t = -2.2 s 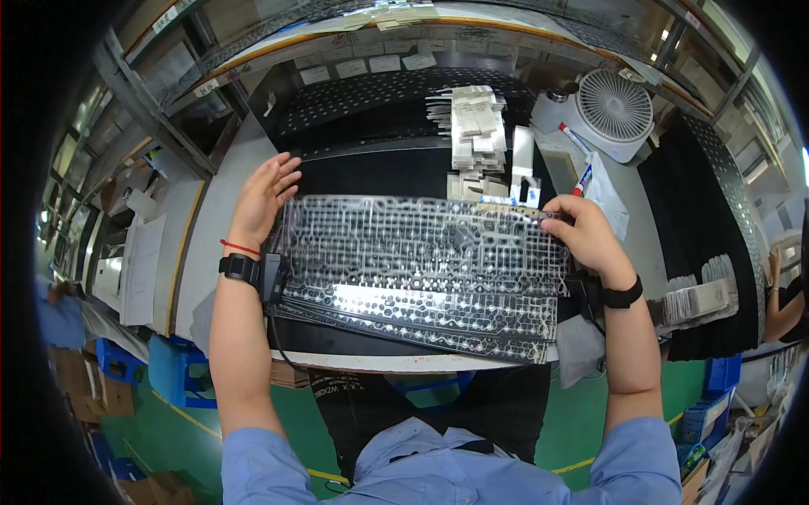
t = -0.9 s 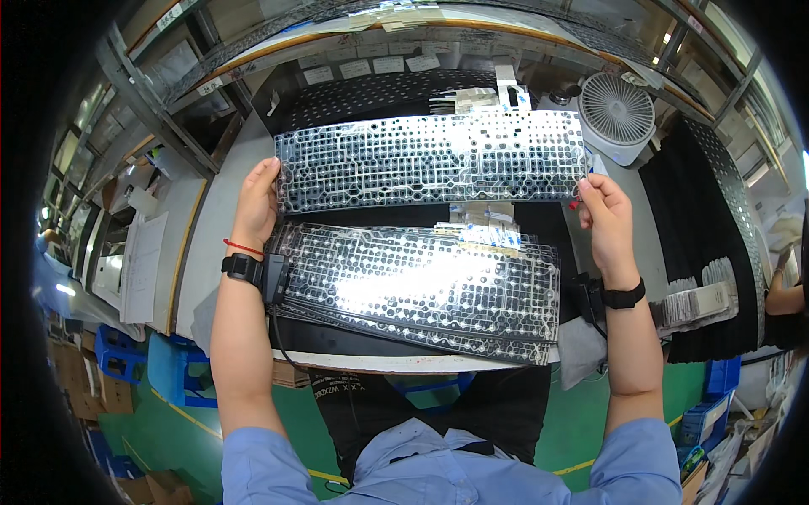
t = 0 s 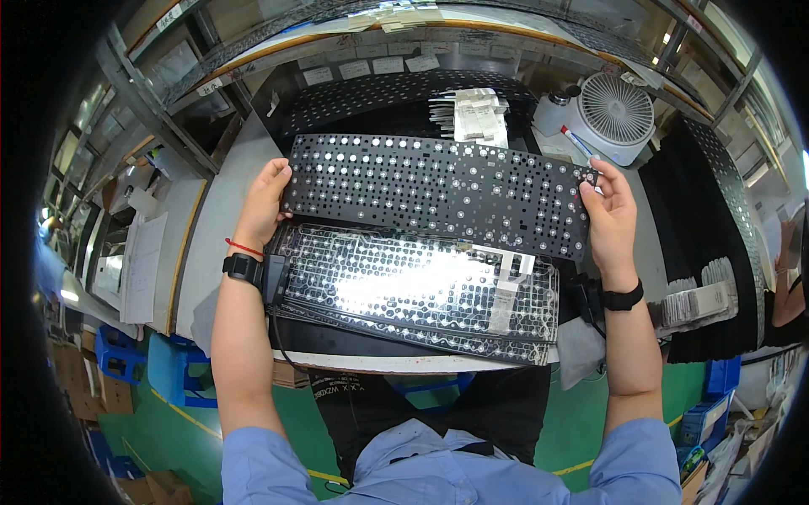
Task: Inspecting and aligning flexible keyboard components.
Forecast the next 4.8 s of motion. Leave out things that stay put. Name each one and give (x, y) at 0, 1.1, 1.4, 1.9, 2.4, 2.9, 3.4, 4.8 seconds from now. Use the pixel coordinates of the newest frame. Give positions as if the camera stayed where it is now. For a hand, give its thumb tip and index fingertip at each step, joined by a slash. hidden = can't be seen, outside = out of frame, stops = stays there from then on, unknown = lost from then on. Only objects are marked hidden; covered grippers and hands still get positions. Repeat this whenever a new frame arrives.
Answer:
flexible keyboard membrane sheet: (437, 192) (397, 99) (397, 99) (397, 99) (397, 99) (397, 99) (397, 99) hidden
flexible keyboard membrane sheet: (417, 278) (417, 278) (416, 275) (418, 273) (425, 222) (429, 182) (429, 176) (398, 97)
left hand: (289, 167)/(296, 169) (264, 157)/(271, 143) (270, 163)/(280, 150) (274, 164)/(285, 152) (282, 163)/(300, 164) (281, 165)/(294, 169) (278, 163)/(290, 166) (265, 161)/(273, 149)
right hand: (583, 187)/(588, 161) (557, 206)/(552, 199) (534, 271)/(533, 241) (533, 266)/(528, 238) (554, 212)/(552, 210) (573, 186)/(566, 186) (576, 184)/(570, 193) (591, 182)/(584, 168)

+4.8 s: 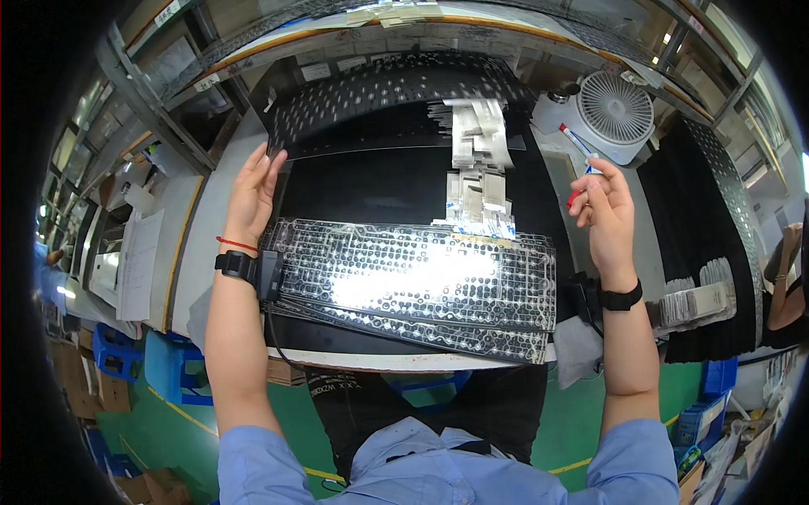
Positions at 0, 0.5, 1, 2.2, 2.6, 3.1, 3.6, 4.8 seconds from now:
flexible keyboard membrane sheet: (415, 273) (416, 272) (422, 263) (429, 165) (430, 167) (429, 168) (432, 149) (396, 94)
left hand: (263, 157)/(271, 145) (268, 157)/(281, 146) (271, 158)/(287, 149) (277, 160)/(287, 162) (276, 160)/(288, 160) (276, 160)/(287, 161) (263, 158)/(276, 162) (262, 155)/(272, 143)
right hand: (591, 180)/(584, 166) (529, 279)/(537, 246) (542, 235)/(543, 229) (573, 183)/(564, 189) (575, 182)/(566, 190) (575, 183)/(567, 192) (587, 179)/(576, 185) (541, 222)/(545, 214)

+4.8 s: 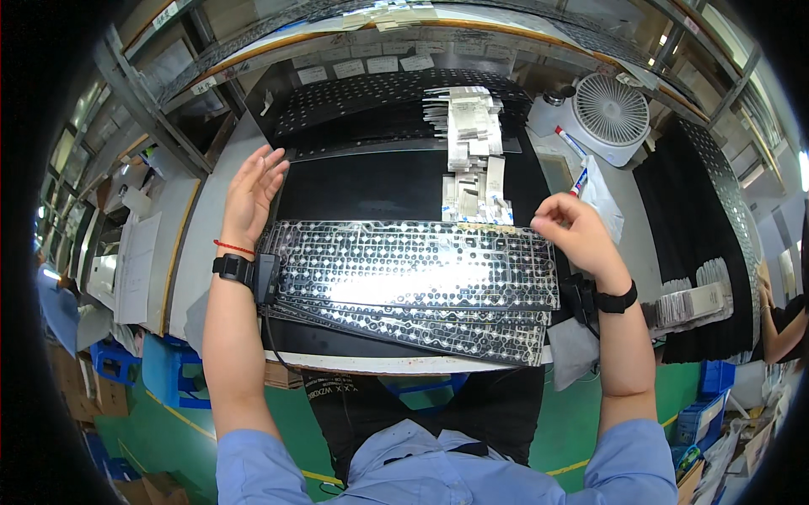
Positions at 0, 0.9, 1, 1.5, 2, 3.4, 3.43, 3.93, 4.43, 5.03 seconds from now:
flexible keyboard membrane sheet: (415, 265) (419, 241) (421, 214) (421, 197) (422, 185) (392, 97) stops
flexible keyboard membrane sheet: hidden hidden hidden (416, 273) (416, 273) (416, 273) (416, 273) (418, 274) (421, 266) (421, 207)
left hand: (259, 159)/(269, 146) (273, 161)/(291, 159) (277, 162)/(297, 163) (277, 164)/(290, 168) (272, 161)/(284, 162) (254, 155)/(260, 142) (253, 155)/(259, 142) (260, 159)/(271, 147) (265, 161)/(279, 151) (280, 165)/(293, 166)
right hand: (537, 225)/(541, 217) (547, 212)/(546, 215) (552, 206)/(551, 210) (564, 186)/(554, 193) (571, 185)/(564, 199) (579, 184)/(571, 172) (575, 186)/(567, 174) (536, 246)/(529, 223) (537, 237)/(537, 234) (555, 199)/(550, 197)

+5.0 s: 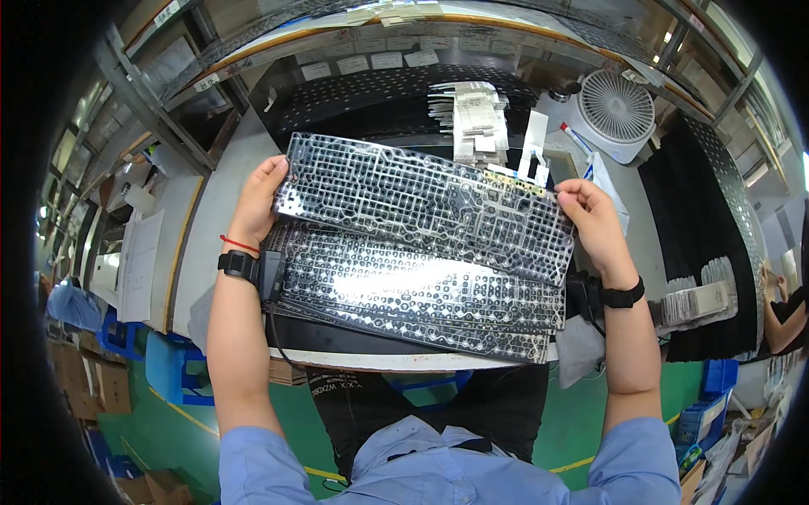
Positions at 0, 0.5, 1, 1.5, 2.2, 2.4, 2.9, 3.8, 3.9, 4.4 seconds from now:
flexible keyboard membrane sheet: (426, 203) (430, 178) (429, 172) (435, 170) (398, 92) stops
flexible keyboard membrane sheet: hidden (422, 271) (422, 271) (422, 271) (422, 271) (423, 270) (427, 256) (429, 241) stops
left hand: (284, 162)/(297, 162) (275, 157)/(287, 157) (265, 153)/(276, 150) (281, 159)/(289, 160) (267, 157)/(274, 143) (270, 158)/(281, 146) (275, 158)/(288, 149) (410, 214)/(409, 196) (410, 207)/(409, 195) (412, 202)/(414, 188)
right hand: (561, 196)/(556, 194) (581, 181)/(572, 189) (589, 179)/(584, 169) (579, 185)/(579, 166) (537, 251)/(534, 230) (539, 247)/(536, 230) (542, 236)/(540, 233) (541, 217)/(535, 213) stops

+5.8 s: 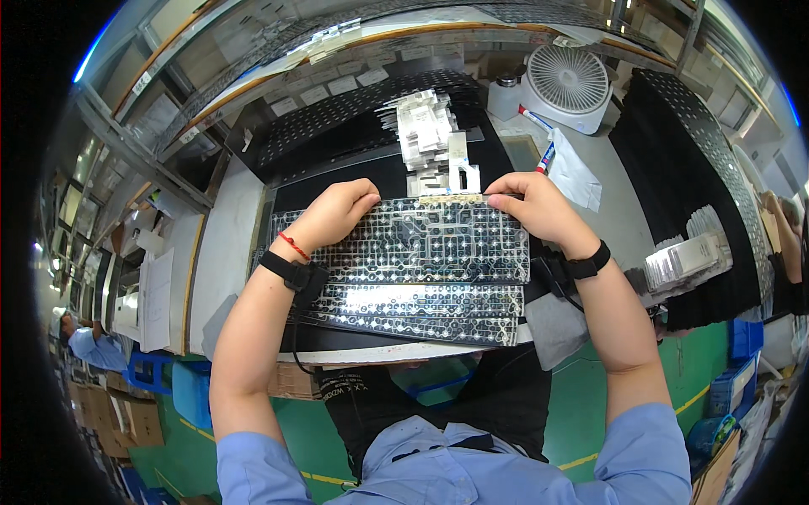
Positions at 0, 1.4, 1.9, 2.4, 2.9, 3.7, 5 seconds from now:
flexible keyboard membrane sheet: (399, 241) (395, 224) (398, 210) (386, 176) (388, 171) (367, 131) (345, 114)
left hand: (374, 197)/(370, 202) (274, 197)/(280, 209) (274, 193)/(291, 192) (261, 186)/(273, 189) (243, 186)/(256, 184) (251, 188)/(256, 178) (337, 209)/(342, 216)
right hand: (491, 203)/(488, 200) (497, 186)/(495, 188) (507, 184)/(504, 186) (531, 157)/(522, 163) (554, 145)/(541, 152) (519, 170)/(523, 159) (484, 208)/(483, 207)

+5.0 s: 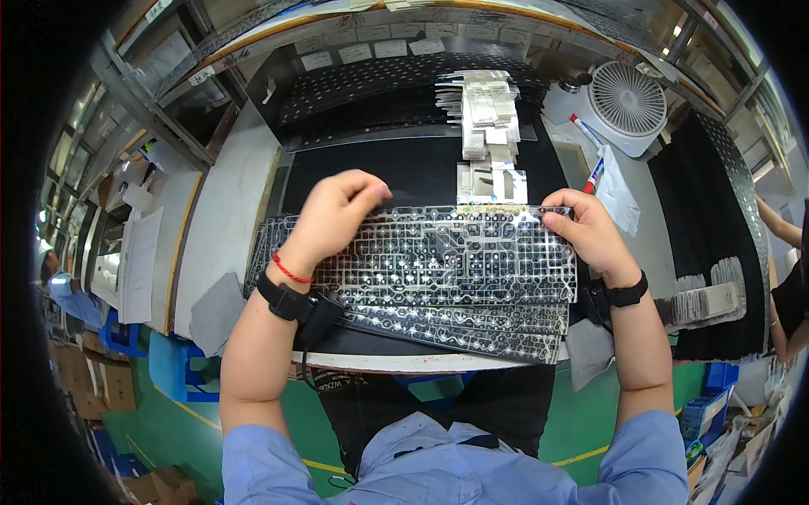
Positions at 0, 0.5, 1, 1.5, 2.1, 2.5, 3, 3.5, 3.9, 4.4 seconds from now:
flexible keyboard membrane sheet: (426, 256) (436, 227) (441, 200) (441, 162) (443, 162) (449, 173) (448, 151) (403, 83) stops
flexible keyboard membrane sheet: hidden hidden hidden (426, 272) (426, 272) (426, 272) (426, 272) (426, 272) (428, 272) (435, 227)
left hand: (380, 190)/(382, 198) (389, 382)/(406, 385) (280, 146)/(302, 148) (282, 145)/(297, 148) (283, 146)/(297, 149) (271, 141)/(287, 142) (288, 150)/(297, 147) (257, 140)/(273, 140) (266, 143)/(282, 144) (297, 157)/(309, 156)
right hand: (544, 218)/(541, 215) (553, 202)/(549, 200) (576, 186)/(570, 185) (597, 171)/(586, 177) (597, 169)/(589, 173) (623, 165)/(609, 167) (606, 172)/(604, 161) (552, 220)/(561, 222) (549, 264)/(552, 248) (566, 204)/(562, 199)

